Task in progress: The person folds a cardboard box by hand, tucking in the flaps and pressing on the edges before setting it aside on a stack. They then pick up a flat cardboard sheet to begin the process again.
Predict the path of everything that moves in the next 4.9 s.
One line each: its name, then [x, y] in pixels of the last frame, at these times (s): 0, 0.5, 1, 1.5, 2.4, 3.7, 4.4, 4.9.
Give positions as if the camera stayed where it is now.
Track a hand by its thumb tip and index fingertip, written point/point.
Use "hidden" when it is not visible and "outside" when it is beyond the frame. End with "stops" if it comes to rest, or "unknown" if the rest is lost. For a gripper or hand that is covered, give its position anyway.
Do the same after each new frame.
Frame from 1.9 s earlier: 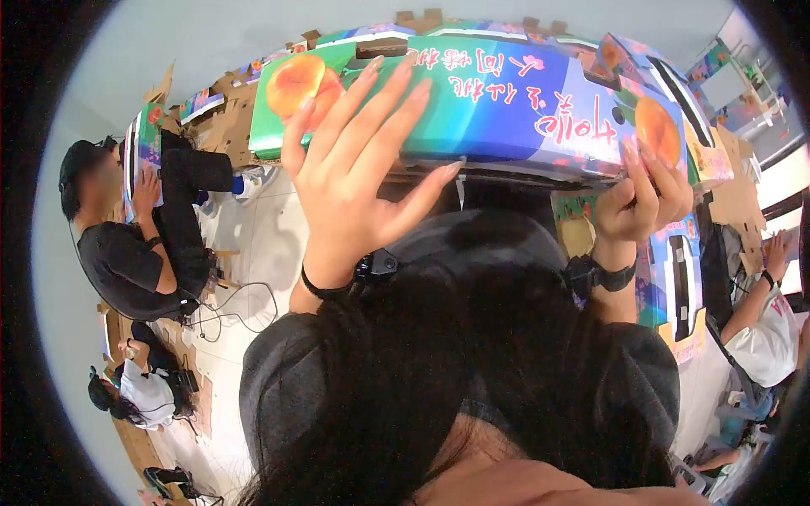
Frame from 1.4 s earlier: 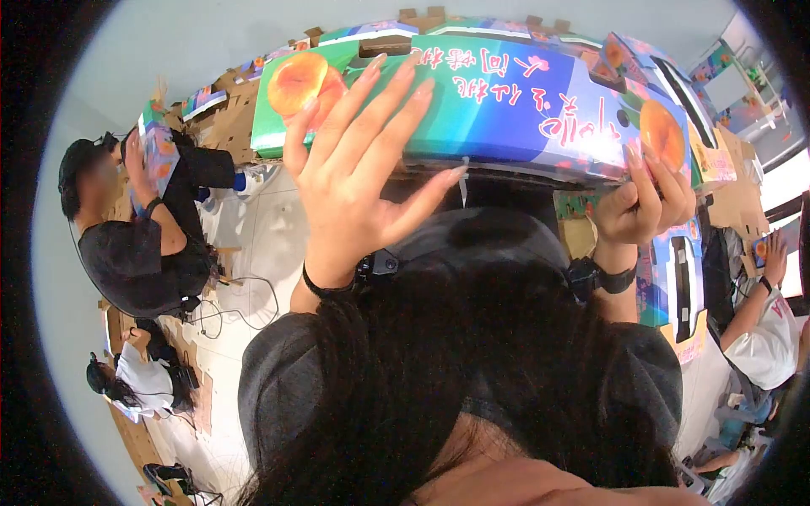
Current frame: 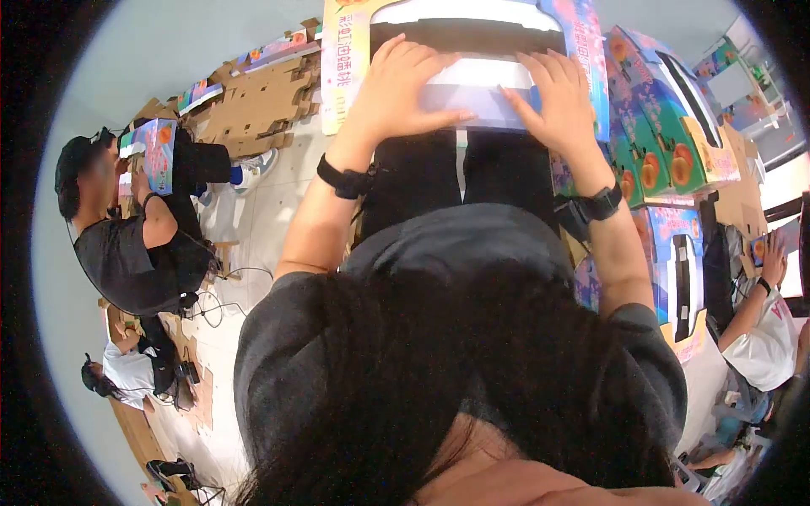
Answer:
colorful peach-print cardboard box: [464, 44] [467, 42] [470, 42] [470, 44] [475, 51] [476, 91] [457, 115] [467, 145]
left hand: [460, 111]/[459, 57] [447, 91]/[446, 42] [443, 124]/[438, 50] [441, 129]/[437, 57] [389, 91]/[354, 57] [238, 157]/[287, 111] [282, 167]/[243, 128] [379, 240]/[265, 100]
right hand: [508, 87]/[523, 56] [505, 78]/[522, 55] [508, 76]/[525, 51] [510, 76]/[527, 52] [528, 78]/[540, 55] [659, 134]/[647, 115] [649, 158]/[718, 128] [604, 217]/[652, 122]

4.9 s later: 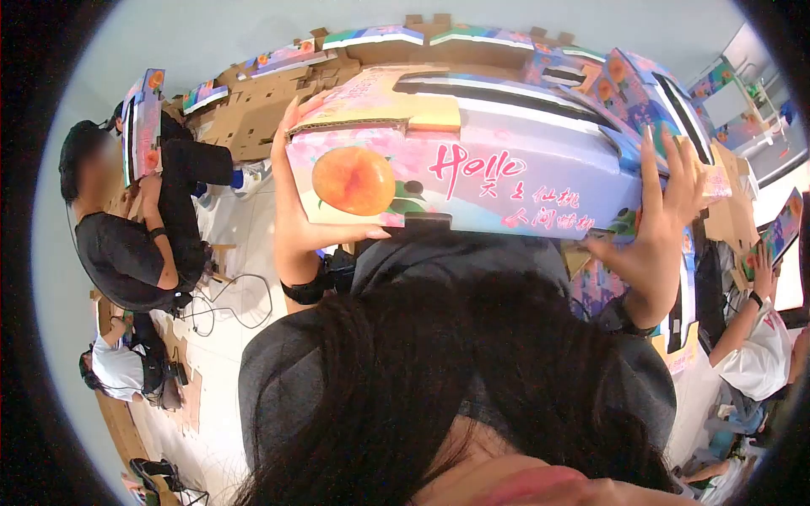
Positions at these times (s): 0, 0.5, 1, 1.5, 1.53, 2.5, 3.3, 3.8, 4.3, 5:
colorful peach-print cardboard box: [478, 154] [475, 147] [483, 140] [486, 136] [485, 131] [490, 118] [492, 130] [488, 87] [558, 146] [766, 228]
left hand: [391, 240]/[291, 99] [387, 216]/[256, 100] [402, 175]/[425, 62] [393, 196]/[408, 98] [401, 199]/[406, 102] [367, 147]/[341, 124] [367, 156]/[387, 147] [422, 210]/[396, 143] [455, 200]/[417, 134] [434, 179]/[408, 122]
right hand: [600, 227]/[644, 138] [606, 213]/[628, 136] [600, 204]/[622, 120] [600, 205]/[654, 135] [598, 199]/[655, 135] [560, 207]/[588, 167] [526, 211]/[537, 145] [554, 145]/[555, 94] [651, 169]/[592, 136] [770, 242]/[799, 250]

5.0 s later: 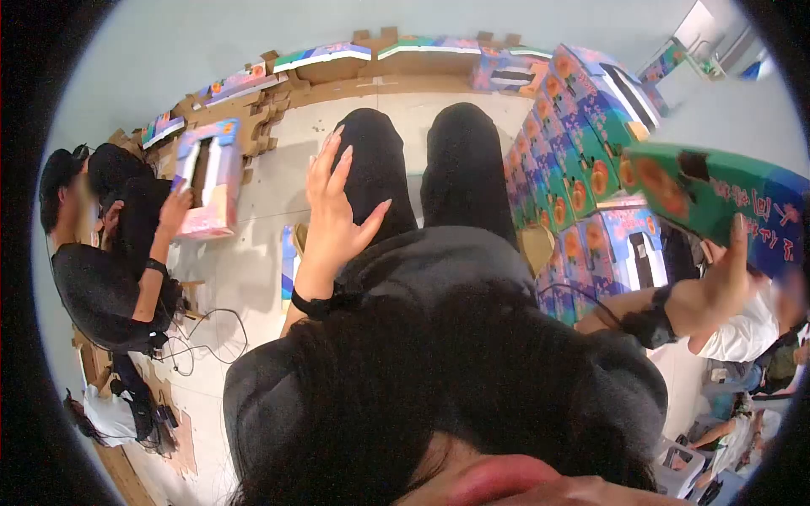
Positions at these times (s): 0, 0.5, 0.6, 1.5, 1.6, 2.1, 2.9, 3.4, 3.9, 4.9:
colorful peach-print cardboard box: [728, 205] [723, 302] [703, 313] [659, 274] stops
colorful peach-print cardboard box: [206, 177] [206, 177] [206, 177] [206, 177] [206, 177] [206, 177] [284, 241] [280, 263] [269, 219] [417, 106]
left hand: [383, 201]/[351, 148] [383, 203]/[360, 151] [377, 201]/[350, 148] [298, 188]/[286, 155] [271, 214]/[273, 194] [281, 247]/[266, 235] [309, 276]/[308, 273] [313, 290]/[301, 279] [291, 247]/[278, 238] [388, 192]/[373, 159]
right hand: [733, 217]/[767, 219] [698, 339]/[735, 297] [679, 346]/[714, 297] [590, 244]/[601, 205] [511, 253]/[509, 227] [429, 259]/[440, 249] [425, 255]/[439, 248] [424, 254]/[437, 244] [423, 253]/[438, 243] [468, 147]/[485, 118]

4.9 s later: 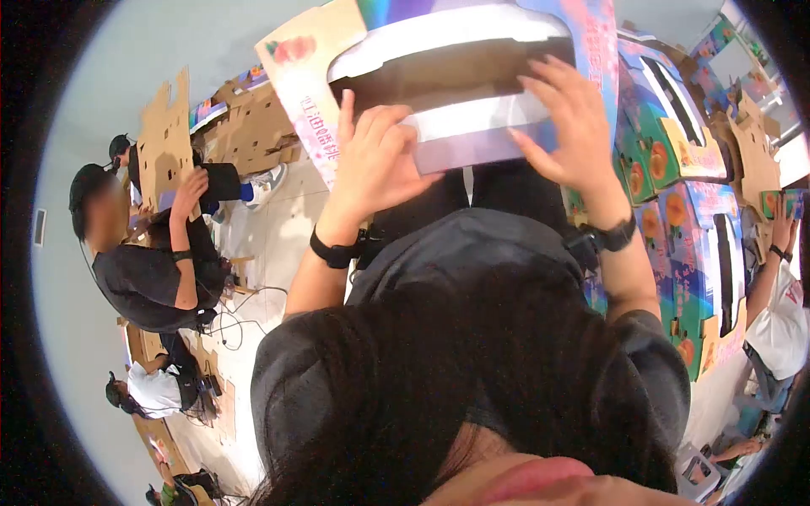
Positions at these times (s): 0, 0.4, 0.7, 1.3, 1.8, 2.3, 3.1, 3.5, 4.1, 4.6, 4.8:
colorful peach-print cardboard box: [456, 78] [447, 82] [446, 101] [424, 118] [445, 127] [457, 159] [429, 125] [427, 173] [422, 39] [503, 45] [510, 48]
left hand: [432, 171]/[412, 137] [433, 155]/[406, 134] [435, 174]/[415, 164] [410, 251]/[375, 240] [389, 164]/[334, 44] [404, 217]/[350, 105] [356, 352]/[203, 321] [202, 340]/[157, 321] [365, 204]/[292, 136] [423, 185]/[384, 96] [427, 174]/[389, 92]
right hand: [517, 122]/[533, 90] [498, 127]/[510, 99] [493, 163]/[505, 138] [549, 193]/[588, 84] [578, 220]/[600, 112] [578, 235]/[597, 119] [571, 203]/[581, 71] [555, 247]/[538, 124] [532, 123]/[583, 38] [563, 140]/[577, 95] [582, 162]/[577, 109]

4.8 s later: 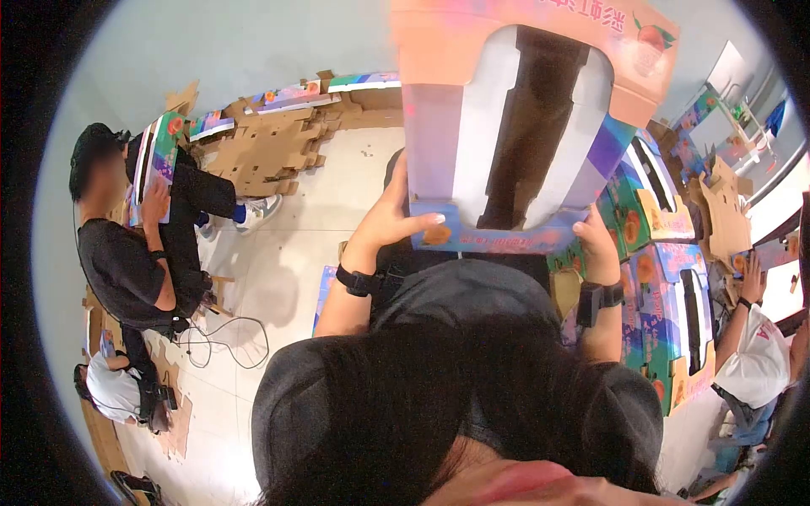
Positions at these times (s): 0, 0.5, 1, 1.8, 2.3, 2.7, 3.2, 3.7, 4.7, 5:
colorful peach-print cardboard box: [525, 126] [527, 130] [529, 145] [541, 162] [563, 170] [537, 162] [515, 126] [540, 124] [467, 168] [465, 172]
left hand: [440, 222]/[418, 147] [436, 228]/[422, 166] [437, 240]/[423, 175] [446, 264]/[429, 192] [448, 261]/[429, 182] [434, 262]/[423, 193] [444, 224]/[425, 180] [456, 243]/[435, 183] [243, 203]/[240, 192] [393, 209]/[377, 166]
right hand: [567, 224]/[566, 180] [549, 226]/[558, 188] [600, 225]/[642, 153] [659, 213]/[648, 164] [675, 205]/[662, 157] [649, 213]/[641, 155] [556, 207]/[575, 176] [455, 222]/[485, 148] [508, 257]/[462, 204] [500, 259]/[470, 212]

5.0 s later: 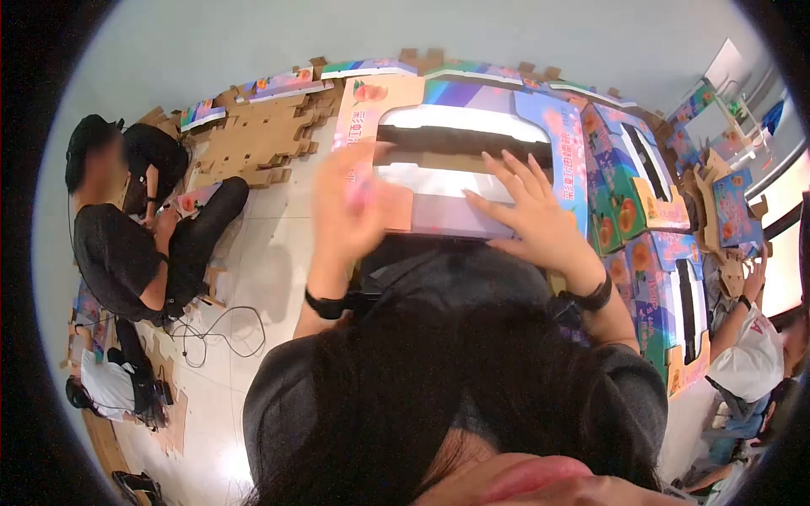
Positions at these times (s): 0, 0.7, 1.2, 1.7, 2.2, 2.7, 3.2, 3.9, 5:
colorful peach-print cardboard box: [462, 154] [465, 165] [465, 170] stops
left hand: [390, 191]/[373, 147] [469, 241]/[466, 182] [466, 246]/[464, 184] [462, 236]/[454, 178] [333, 225]/[389, 252] [383, 159]/[387, 192] [373, 167]/[379, 202] [351, 185]/[316, 147] [348, 207]/[356, 199]
right hand: [497, 243]/[468, 195] [495, 263]/[514, 171] [509, 233]/[519, 246] [496, 230]/[527, 238] [491, 230]/[530, 238] [488, 235]/[527, 242] [554, 188]/[570, 170] [567, 202]/[555, 194] [511, 253]/[512, 178]

